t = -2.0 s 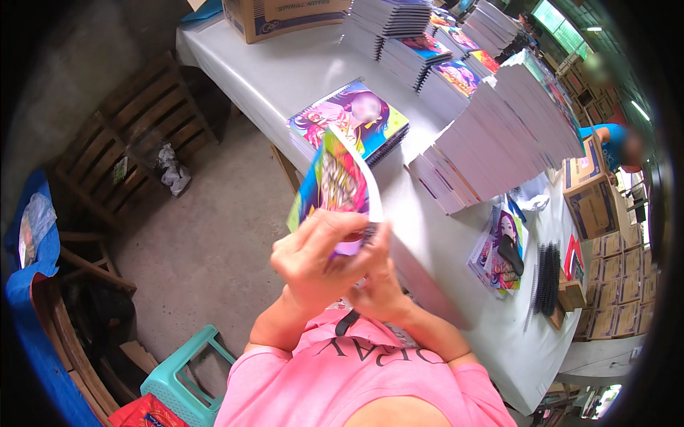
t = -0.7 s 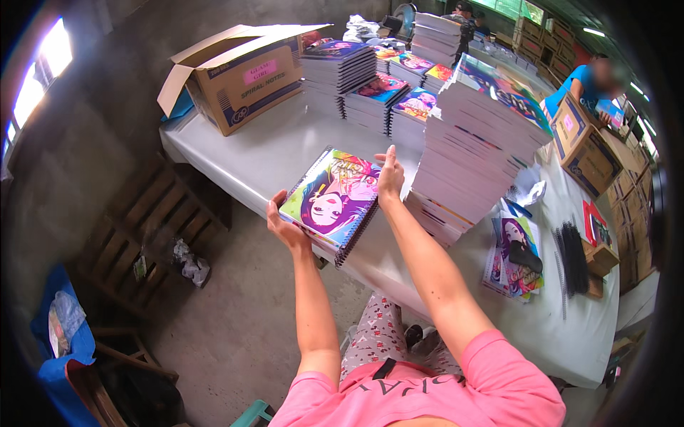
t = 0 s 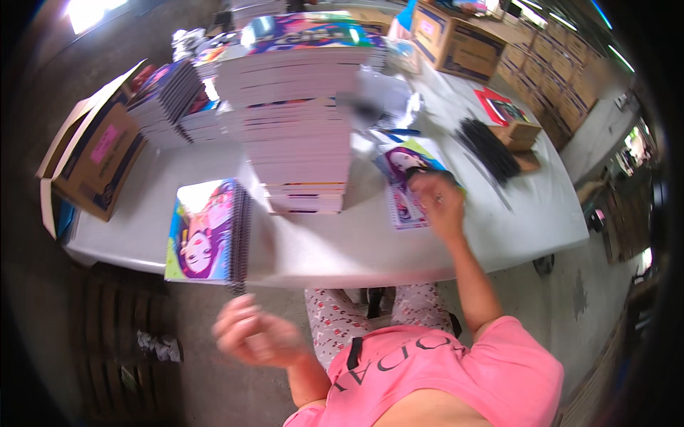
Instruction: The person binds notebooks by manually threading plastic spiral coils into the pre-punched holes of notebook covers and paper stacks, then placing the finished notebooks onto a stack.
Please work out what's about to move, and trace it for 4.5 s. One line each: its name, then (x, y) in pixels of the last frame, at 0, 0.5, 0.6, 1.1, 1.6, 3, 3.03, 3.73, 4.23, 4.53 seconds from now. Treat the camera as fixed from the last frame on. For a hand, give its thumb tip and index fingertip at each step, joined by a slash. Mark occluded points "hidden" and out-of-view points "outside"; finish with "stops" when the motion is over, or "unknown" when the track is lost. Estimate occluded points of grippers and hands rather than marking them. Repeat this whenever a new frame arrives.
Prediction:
Glam Girl notebook: (408, 173) (429, 172) (429, 153) (445, 161) (398, 248) (386, 236) (387, 234) (398, 237) (402, 240) (401, 251)
black rubber pad: (430, 177) (440, 169) (433, 166) (420, 178) (404, 192) stops
black plastic spiral coil: hidden hidden hidden hidden hidden hidden hidden (460, 171) (420, 233) (441, 231)
left hand: (258, 325)/(245, 303) (422, 210)/(391, 187) (421, 212)/(389, 186) (411, 204)/(391, 186) (389, 262)/(356, 238) (415, 241)/(419, 223) (416, 242)/(420, 223) (430, 244)/(436, 224) (432, 248)/(441, 231) (425, 261)/(439, 245)
right hand: (417, 192)/(415, 189) (446, 155)/(450, 149) (454, 148)/(459, 143) (479, 188)/(483, 173) (431, 254)/(433, 243) (485, 143)/(482, 134) (478, 149)/(474, 142) (460, 154)/(450, 143) (430, 226)/(420, 213) (452, 235)/(443, 214)

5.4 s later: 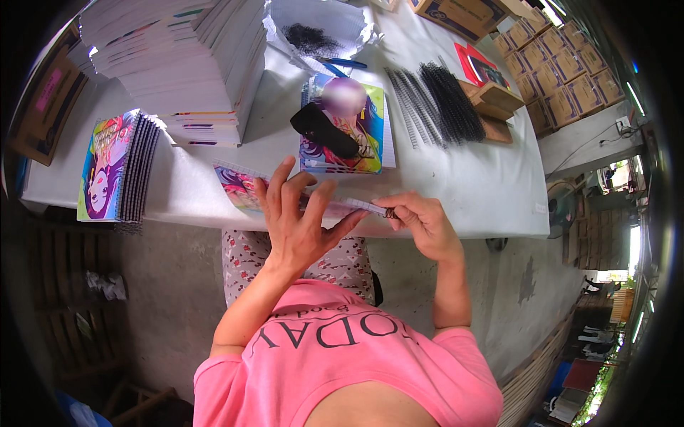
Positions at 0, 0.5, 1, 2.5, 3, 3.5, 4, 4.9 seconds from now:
Glam Girl notebook: (305, 197) (299, 197) (304, 193) (308, 204) (310, 198) (326, 200) (324, 221) (336, 191)
black rubber pad: (324, 130) (324, 130) (322, 128) (379, 201) (326, 169) (332, 149) (322, 114) (358, 117)
black plastic spiral coil: (391, 213) (387, 203) (404, 222) (396, 221) (347, 200) (342, 193) (325, 211) (274, 200)
left hand: (357, 211)/(332, 182) (346, 206)/(330, 175) (344, 212)/(328, 192) (320, 203)/(269, 178) (322, 203)/(275, 173) (314, 203)/(254, 171) (297, 206)/(248, 179) (249, 152)/(264, 146)
right hand: (393, 210)/(378, 202) (387, 208)/(379, 181) (328, 147)/(332, 103) (357, 188)/(343, 183) (348, 177)/(327, 165) (324, 162)/(303, 149) (343, 135)/(326, 112) (359, 181)/(357, 166)

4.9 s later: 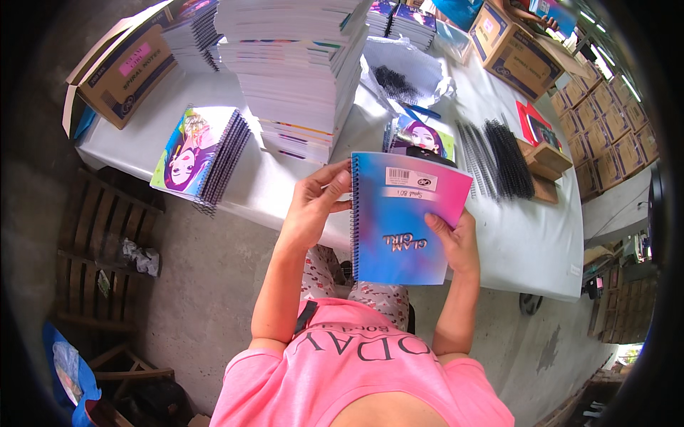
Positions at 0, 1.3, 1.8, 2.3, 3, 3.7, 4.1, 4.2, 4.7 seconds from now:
Glam Girl notebook: (408, 219) (153, 165) (185, 152) (197, 148) (191, 148) stops
Glam Girl notebook: (423, 141) (423, 141) (423, 141) (423, 141) (419, 165) (451, 162) (506, 132) (465, 151) (386, 230)
black rubber pad: (430, 157) (430, 157) (430, 157) (430, 157) (430, 157) (453, 173) (440, 155) stops
black plastic spiral coil: (355, 217) (115, 186) (160, 148) (176, 138) hidden hidden hidden hidden hidden
left hand: (345, 171)/(354, 170) (109, 246)/(114, 216) (154, 174)/(152, 171) (153, 169)/(158, 172) (391, 183)/(365, 155) (412, 189)/(389, 158) (413, 183)/(385, 149) (412, 183)/(397, 158) (361, 228)/(343, 205)
right hand: (428, 215)/(426, 202) (204, 127)/(164, 134) (228, 115)/(224, 103) (233, 106)/(242, 102) (454, 155)/(454, 161) (469, 158)/(476, 149) (518, 155)/(527, 153) (491, 186)/(504, 174) (401, 241)/(410, 221)

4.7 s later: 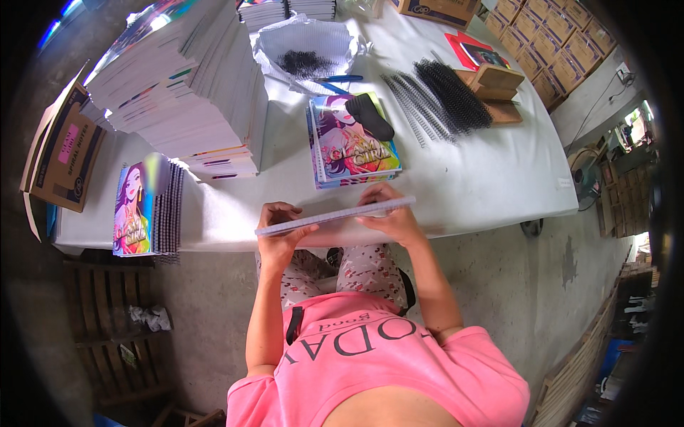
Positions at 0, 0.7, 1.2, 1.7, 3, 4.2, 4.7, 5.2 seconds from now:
Glam Girl notebook: (335, 217) (328, 205) (330, 208) (331, 212) (327, 209) (324, 205) (319, 206) (348, 211)
black rubber pad: (370, 117) (370, 117) (370, 117) (370, 117) (364, 117) (428, 217) (377, 186) (384, 178)
black plastic spiral coil: hidden hidden (440, 78) (433, 207) (420, 218) (410, 221) (417, 217) (387, 204)
left hand: (311, 222)/(286, 207) (365, 221)/(358, 215) (367, 218)/(375, 201) (395, 225)/(360, 210) (385, 218)/(355, 209) (387, 217)/(350, 205) (387, 222)/(350, 187) (349, 213)/(306, 193)
right hand: (358, 221)/(361, 197) (405, 107)/(410, 98) (446, 87)/(439, 69) (430, 207)/(424, 195) (378, 132)/(383, 93) (419, 200)/(418, 201) (387, 191)/(375, 189) (367, 185)/(358, 174)

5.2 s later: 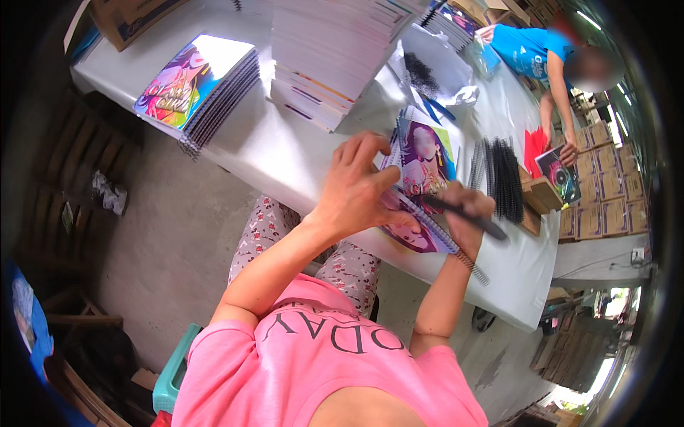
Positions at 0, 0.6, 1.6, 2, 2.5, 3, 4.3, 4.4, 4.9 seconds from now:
Glam Girl notebook: (406, 219) (402, 213) (369, 231) (391, 186) (391, 194) (371, 186) (276, 176) (262, 158) (183, 58)
black rubber pad: (465, 216) (422, 172) (437, 165) (449, 170) stops
black plastic spiral coil: (444, 235) (425, 215) (374, 251) (328, 177) (327, 185) (310, 179) hidden hidden (226, 107)
left hand: (406, 221)/(385, 181) (404, 208)/(371, 145) (361, 161)/(335, 149) (341, 115)/(352, 109) (319, 126)/(334, 125) (284, 120)/(301, 104) (258, 252)/(279, 155) (253, 233)/(262, 152) (160, 61)/(144, 62)
right hand: (435, 209)/(438, 197) (417, 187)/(415, 170) (440, 175)/(443, 151) (406, 196)/(408, 174) (409, 200)/(412, 187) (406, 200)/(410, 186) (314, 153)/(307, 133) (302, 158)/(309, 129) (223, 49)/(272, 18)

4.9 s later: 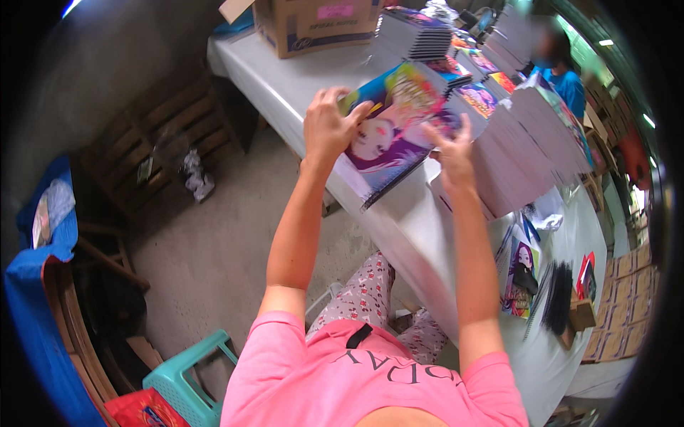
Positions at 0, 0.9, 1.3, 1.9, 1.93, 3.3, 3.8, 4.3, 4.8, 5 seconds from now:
Glam Girl notebook: (393, 123) (372, 143) (384, 138) stops
Glam Girl notebook: (520, 278) (520, 278) (520, 278) (504, 276) (506, 278) (567, 261) (460, 296) (453, 288) (480, 282) (480, 283)
black rubber pad: (525, 280) (525, 280) (525, 280) (514, 274) (515, 276) (507, 311) stops
black plastic spiral coil: (400, 178) (382, 172) (387, 170) (404, 164) stops
left hand: (367, 109)/(343, 97) (319, 126)/(328, 121) (293, 128)/(300, 118) (495, 294)/(493, 257) (496, 296)/(495, 259) (505, 282)/(499, 243) (453, 285)/(458, 252) (484, 299)/(494, 265) (496, 310)/(511, 305) (497, 310)/(513, 305)
right hand: (421, 131)/(451, 118) (400, 136)/(423, 134) (397, 161)/(429, 148) (521, 270)/(522, 276) (520, 271)/(522, 277) (575, 278)/(583, 276) (467, 314)/(479, 303) (465, 316)/(473, 303) (540, 288)/(542, 288) (553, 290)/(554, 286)

